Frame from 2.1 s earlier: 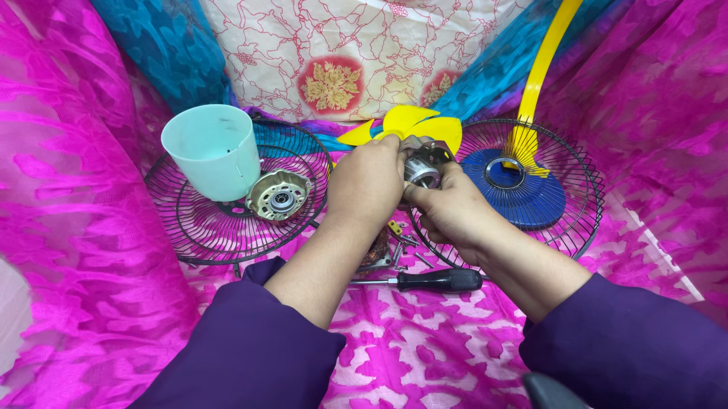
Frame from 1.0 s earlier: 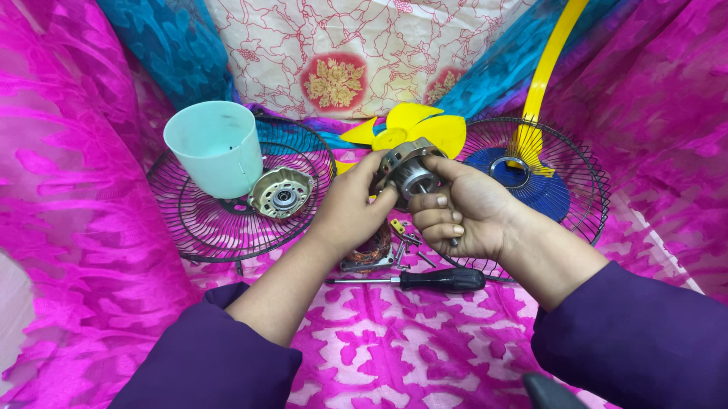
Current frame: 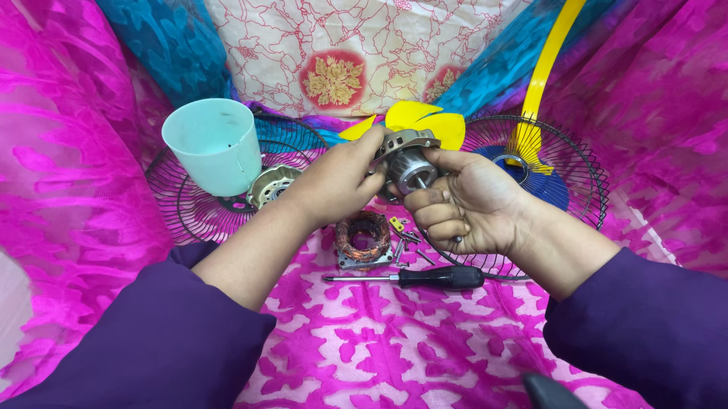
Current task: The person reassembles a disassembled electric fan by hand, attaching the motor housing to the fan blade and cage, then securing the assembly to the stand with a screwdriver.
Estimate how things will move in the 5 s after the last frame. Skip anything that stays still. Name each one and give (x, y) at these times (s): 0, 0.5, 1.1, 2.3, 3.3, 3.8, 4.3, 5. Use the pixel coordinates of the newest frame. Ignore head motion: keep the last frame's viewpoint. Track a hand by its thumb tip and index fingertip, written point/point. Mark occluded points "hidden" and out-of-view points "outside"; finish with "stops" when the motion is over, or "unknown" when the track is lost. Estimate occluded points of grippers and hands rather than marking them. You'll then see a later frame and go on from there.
metal motor housing with rotor and shaft: (408, 165) (410, 173) (409, 169) (420, 161) (415, 180) (411, 168) (410, 163) (417, 166)
left hand: (384, 175)/(382, 146) (416, 183)/(400, 162) (427, 167)/(395, 155) (439, 164)/(409, 141) (400, 167)/(408, 154) (391, 159)/(406, 135) (390, 153)/(395, 126) (425, 177)/(411, 157)
right hand: (426, 152)/(402, 188) (418, 168)/(425, 199) (426, 185)/(419, 192) (408, 184)/(413, 187) (414, 173)/(430, 197) (420, 154)/(436, 189) (428, 150)/(437, 185) (404, 193)/(406, 174)

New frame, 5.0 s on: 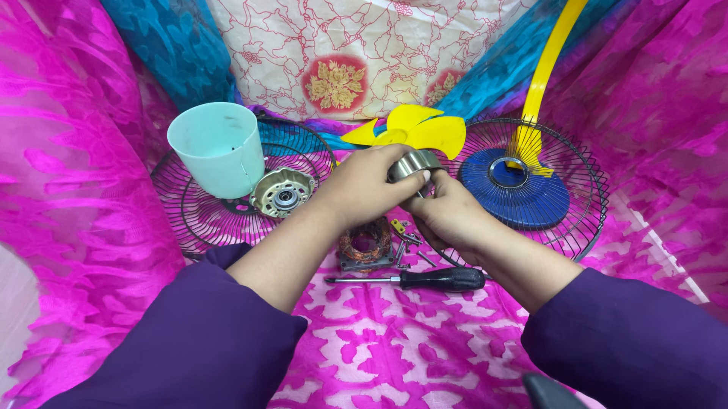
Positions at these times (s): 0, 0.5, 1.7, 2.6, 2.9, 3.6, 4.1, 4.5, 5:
metal motor housing with rotor and shaft: (414, 172) (415, 177) (415, 153) (425, 134) (418, 137) (417, 175) (417, 175) (398, 160) (413, 168)
left hand: (421, 182)/(408, 162) (400, 174)/(403, 156) (391, 143)/(395, 125) (399, 126)/(408, 100) (397, 138)/(406, 98) (419, 198)/(417, 157) (405, 174)/(400, 155) (374, 159)/(370, 139) (397, 163)/(393, 140)
right hand: (401, 198)/(403, 179) (401, 196)/(411, 197) (426, 142)/(434, 170) (451, 133)/(438, 165) (435, 137)/(421, 164) (412, 201)/(422, 184) (404, 207)/(418, 176) (397, 185)/(383, 193) (416, 151)/(403, 186)

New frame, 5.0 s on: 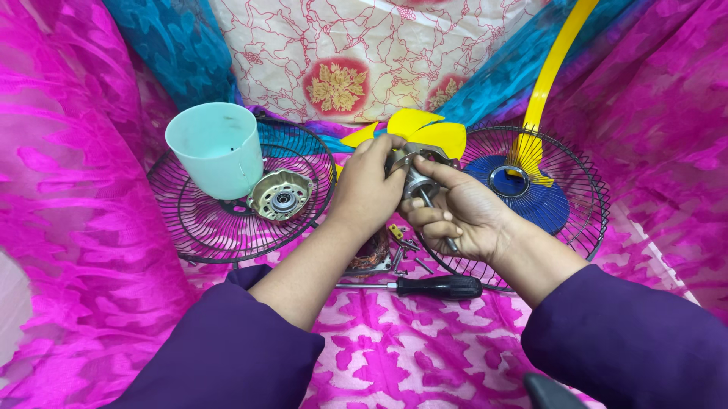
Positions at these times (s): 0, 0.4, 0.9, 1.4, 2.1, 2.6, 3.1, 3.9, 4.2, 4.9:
metal motor housing with rotor and shaft: (417, 174) (423, 176) (420, 168) (429, 153) (429, 137) (396, 130) (424, 166) (427, 147) (401, 152) (406, 151)
left hand: (401, 168)/(398, 146) (408, 165)/(408, 162) (405, 156)/(408, 141) (404, 143)/(405, 128) (414, 117)/(403, 107) (372, 117)/(379, 90) (410, 132)/(401, 141) (425, 148)/(426, 145) (402, 139)/(390, 143) (423, 158)/(394, 141)
right hand: (421, 157)/(407, 191) (431, 160)/(419, 197) (425, 154)/(417, 190) (420, 146)/(432, 180) (443, 125)/(446, 166) (437, 137)/(439, 143) (452, 128)/(421, 146) (449, 160)/(437, 156) (438, 181)/(421, 160) (399, 188)/(425, 172)

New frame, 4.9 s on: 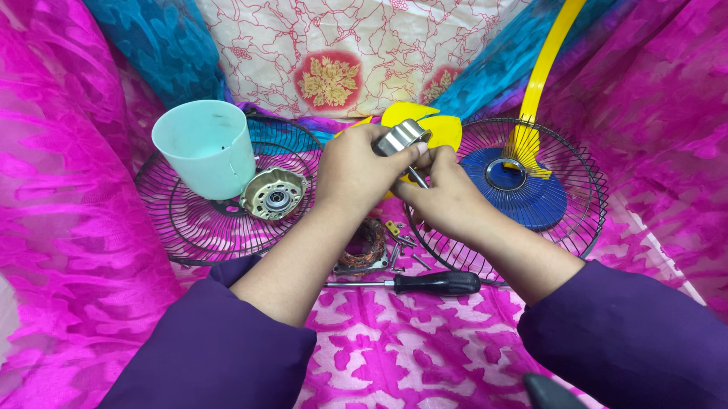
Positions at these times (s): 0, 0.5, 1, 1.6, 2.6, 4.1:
metal motor housing with rotor and shaft: (402, 147) (407, 155) (403, 163) (401, 174) (407, 174) (390, 200)
left hand: (419, 154)/(390, 137) (419, 160)/(397, 149) (431, 151)/(405, 151) (423, 164)/(428, 148) (425, 171)/(425, 148) (399, 166)/(410, 172)
right hand: (396, 185)/(422, 167) (403, 174)/(401, 173) (413, 170)/(404, 193) (408, 165)/(402, 191) (414, 172)/(402, 194) (394, 226)/(406, 186)

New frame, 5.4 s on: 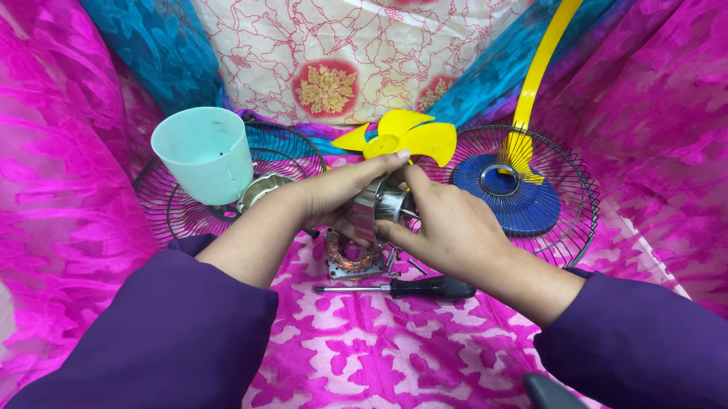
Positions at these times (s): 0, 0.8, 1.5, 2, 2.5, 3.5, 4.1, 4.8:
metal motor housing with rotor and shaft: (382, 204) (391, 198) (410, 174) (402, 185) (395, 187) (397, 200) (405, 194) (409, 188)
left hand: (401, 158)/(409, 196) (401, 170)/(412, 181) (421, 175)/(412, 160) (411, 170)/(387, 180) (387, 179)/(380, 163) (378, 207)/(390, 173) (375, 205)/(382, 179) (379, 203)/(390, 164)
right hand: (387, 230)/(410, 183) (393, 226)/(414, 184) (422, 169)/(414, 207) (414, 164)/(414, 210) (414, 171)/(410, 208) (412, 184)/(426, 221) (417, 180)/(431, 212) (422, 176)/(430, 209)

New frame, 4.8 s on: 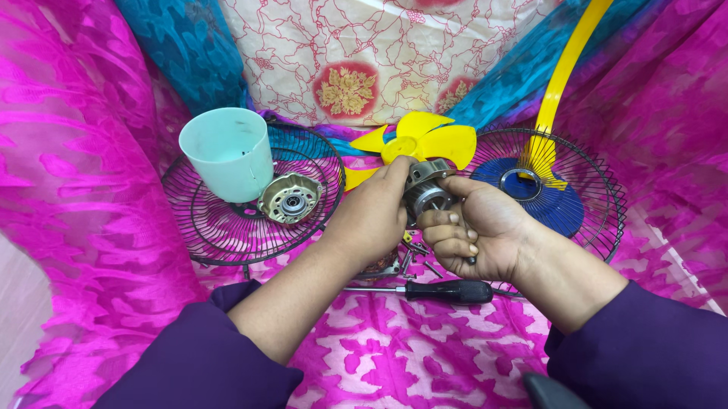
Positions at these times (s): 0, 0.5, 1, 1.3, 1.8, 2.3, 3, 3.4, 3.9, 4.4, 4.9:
metal motor housing with rotor and shaft: (428, 191) (418, 183) (418, 188) (429, 182) (425, 172) (411, 187) (415, 189) (414, 195) (426, 191) (417, 191) (361, 181)
left hand: (396, 205)/(408, 167) (420, 191)/(436, 164) (435, 199)/(444, 165) (445, 188)/(451, 164) (424, 179)/(435, 142) (428, 191)/(426, 165) (438, 188)/(440, 166) (432, 180)/(435, 180) (431, 185)/(438, 162) (436, 199)/(429, 151) (341, 152)/(352, 159)
right hand: (440, 179)/(448, 212) (439, 172)/(457, 211) (428, 197)/(423, 212) (436, 195)/(429, 199) (447, 161)/(468, 200) (412, 203)/(411, 214) (425, 184)/(439, 216) (407, 233)/(434, 198) (433, 185)/(445, 222) (427, 209)/(427, 193) (479, 167)/(456, 166)

